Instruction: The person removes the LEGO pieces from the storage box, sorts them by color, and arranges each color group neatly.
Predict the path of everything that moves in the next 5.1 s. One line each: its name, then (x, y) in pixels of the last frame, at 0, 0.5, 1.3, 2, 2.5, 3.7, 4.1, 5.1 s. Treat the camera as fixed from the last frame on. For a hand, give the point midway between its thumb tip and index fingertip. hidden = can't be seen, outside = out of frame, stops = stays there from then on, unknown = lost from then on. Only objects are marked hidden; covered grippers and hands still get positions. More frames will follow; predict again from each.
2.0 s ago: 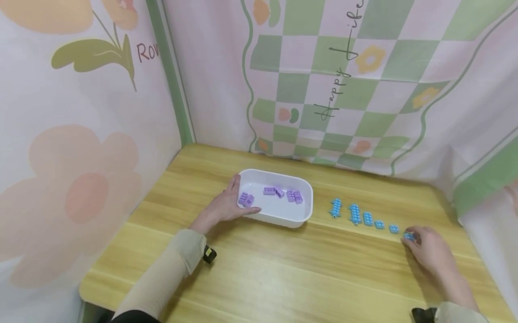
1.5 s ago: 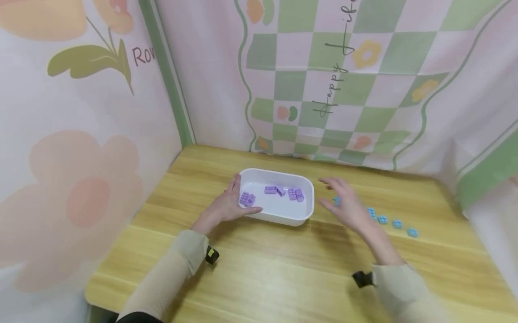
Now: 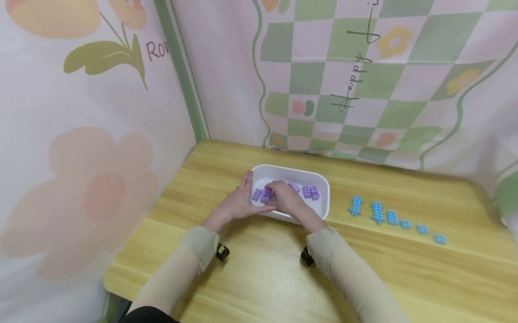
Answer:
purple LEGO brick: (266, 195) (268, 193) (288, 187) (352, 201) (421, 220) (349, 235) (350, 235) (352, 238)
right hand: (276, 196) (276, 193) (295, 185) (362, 201) (425, 219) (357, 234) (356, 232) (282, 192)

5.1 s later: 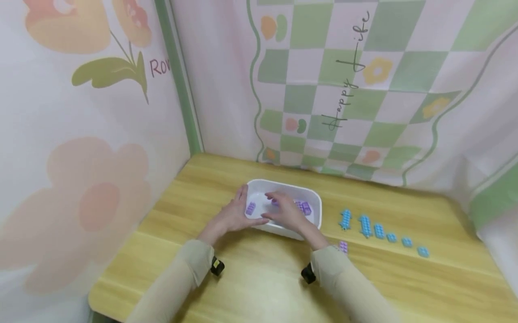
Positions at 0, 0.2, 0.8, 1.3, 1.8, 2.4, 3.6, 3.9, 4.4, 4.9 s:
purple LEGO brick: (250, 208) (250, 208) (250, 208) (257, 207) (279, 205) (330, 225) (358, 245) stops
right hand: (275, 204) (270, 207) (262, 211) (266, 208) (289, 206) (339, 224) (366, 246) (366, 247) (366, 245) (363, 242)

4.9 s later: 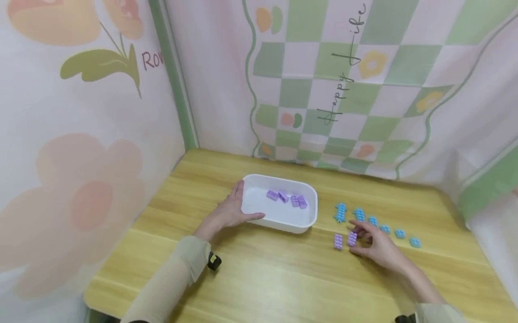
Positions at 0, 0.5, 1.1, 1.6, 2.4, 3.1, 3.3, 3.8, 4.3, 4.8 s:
purple LEGO brick: (272, 195) (272, 195) (272, 195) (271, 197) (278, 193) (316, 197) (338, 204) (367, 232) (365, 241) (364, 240)
right hand: (359, 235) (337, 202) (294, 197) (280, 196) (287, 193) (327, 198) (349, 206) (375, 233) (373, 242) (374, 242)

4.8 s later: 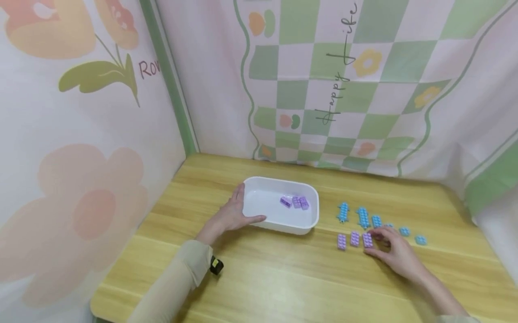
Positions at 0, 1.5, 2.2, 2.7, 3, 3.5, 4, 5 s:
purple LEGO brick: (286, 202) (287, 202) (291, 197) (297, 195) (304, 197) (330, 204) (370, 221) (382, 242)
right hand: (377, 241) (296, 201) (296, 197) (303, 195) (312, 197) (338, 203) (378, 222) (390, 244)

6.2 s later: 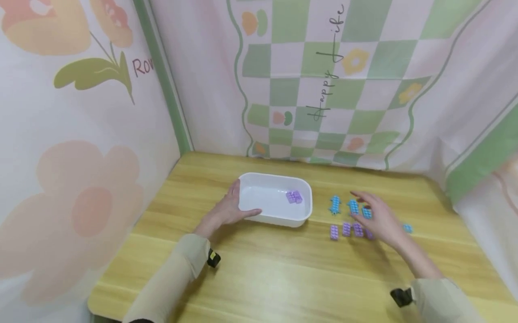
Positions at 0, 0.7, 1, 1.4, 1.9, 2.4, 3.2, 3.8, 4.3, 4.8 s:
purple LEGO brick: (291, 196) (291, 196) (292, 196) (288, 202) (287, 198) (297, 195) (333, 217) (377, 224) (390, 235) (388, 234)
right hand: (360, 204) (303, 191) (301, 196) (299, 203) (296, 199) (305, 196) (341, 217) (385, 225) (398, 234) (396, 235)

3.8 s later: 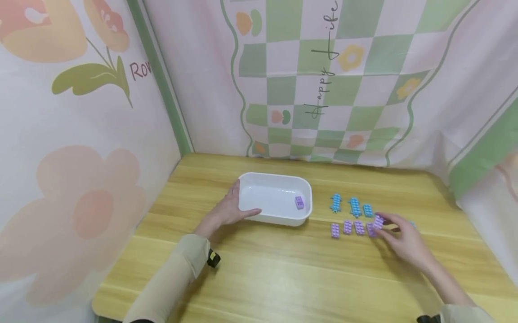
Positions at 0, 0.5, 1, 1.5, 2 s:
purple LEGO brick: (378, 222) (392, 232) stops
right hand: (386, 222) (400, 232) stops

